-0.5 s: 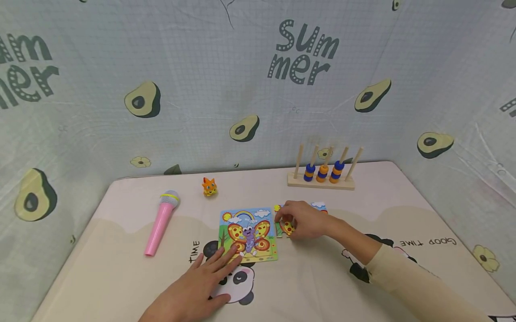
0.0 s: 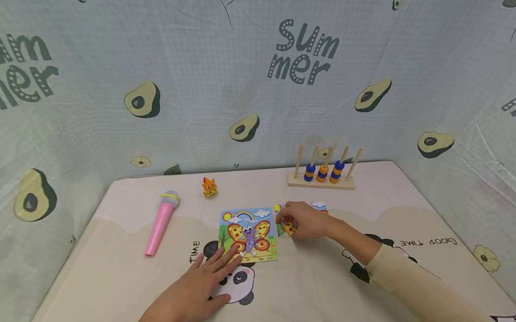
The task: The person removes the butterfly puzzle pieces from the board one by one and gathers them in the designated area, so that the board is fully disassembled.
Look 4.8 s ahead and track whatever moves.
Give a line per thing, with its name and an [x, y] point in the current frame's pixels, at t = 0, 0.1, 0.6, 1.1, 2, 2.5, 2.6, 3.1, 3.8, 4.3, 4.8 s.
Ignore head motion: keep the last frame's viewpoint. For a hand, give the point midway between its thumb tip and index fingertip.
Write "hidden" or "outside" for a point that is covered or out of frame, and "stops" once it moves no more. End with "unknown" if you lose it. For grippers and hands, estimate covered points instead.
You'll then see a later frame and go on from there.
puzzle piece with purple butterfly face: [249, 233] [249, 233] [249, 233] [249, 233] [249, 233] [249, 232] [249, 232] [248, 231] [249, 230] [251, 227] [260, 227]
right hand: [282, 230] [282, 230] [282, 230] [280, 228] [247, 233] [241, 233] [240, 233] [241, 233] [240, 235] [243, 233] [253, 232]

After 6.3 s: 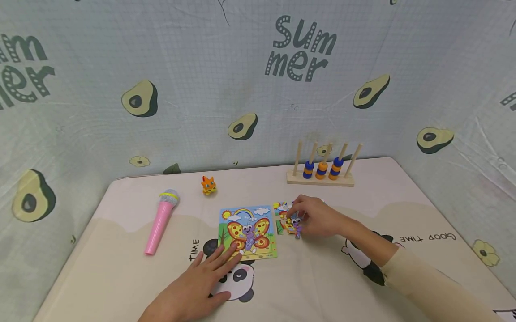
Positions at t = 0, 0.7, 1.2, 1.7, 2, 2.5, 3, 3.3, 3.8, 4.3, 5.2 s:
right hand: [292, 224] [301, 225] [301, 224] [299, 223] [290, 223] [269, 228] [256, 232] stops

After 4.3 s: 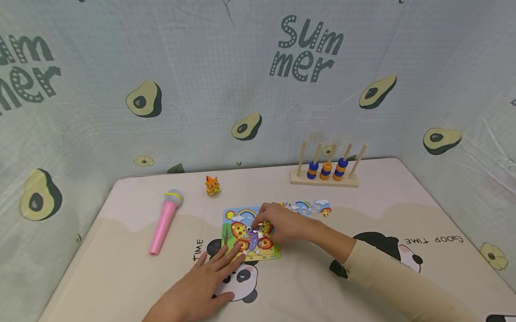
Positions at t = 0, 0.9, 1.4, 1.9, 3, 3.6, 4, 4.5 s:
puzzle piece with yellow spotted wing: [266, 228] [266, 229] [266, 228] [271, 226] [295, 224] [308, 223] [316, 222] [325, 224]
right hand: [257, 235] [257, 236] [257, 236] [263, 234] [289, 228] [303, 227] [313, 224] [322, 225]

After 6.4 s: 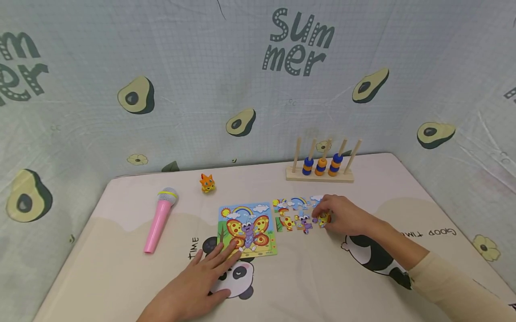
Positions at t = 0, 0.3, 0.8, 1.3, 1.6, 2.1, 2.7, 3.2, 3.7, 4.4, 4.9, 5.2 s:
corner puzzle piece with grass and orange wing: [229, 242] [229, 242] [229, 242] [229, 242] [229, 242] [229, 242] [227, 246] [227, 247] [226, 246] [227, 244] [235, 242] [243, 239]
right hand: [315, 223] [311, 220] [288, 222] [262, 227] [250, 232] [233, 238] [225, 242] [226, 243] [225, 246] [224, 246] [231, 243] [240, 241]

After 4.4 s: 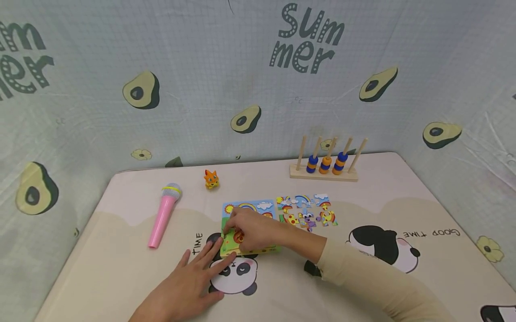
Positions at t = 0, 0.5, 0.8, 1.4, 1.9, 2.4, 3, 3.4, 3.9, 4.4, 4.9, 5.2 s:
corner puzzle piece with grass and orange wing: [233, 241] [240, 239] [249, 237] [266, 235] [278, 236] [287, 238] [290, 240] [291, 240] [291, 241] [291, 241] [289, 239] hidden
right hand: [229, 243] [235, 240] [244, 238] [260, 236] [272, 236] [284, 239] [286, 242] [287, 243] [287, 243] [286, 242] [274, 239] [259, 240]

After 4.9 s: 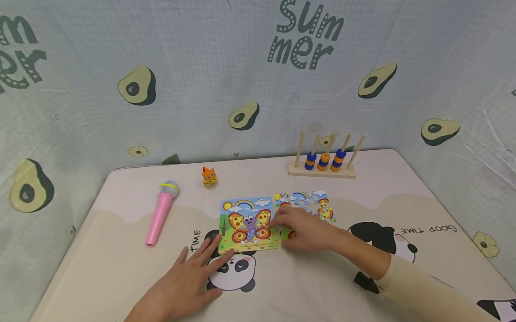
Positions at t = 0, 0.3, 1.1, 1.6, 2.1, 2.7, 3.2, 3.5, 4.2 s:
right hand: [272, 236] [257, 237] [240, 239] [241, 240] [241, 241] [242, 240] [242, 241] [242, 243] [251, 238]

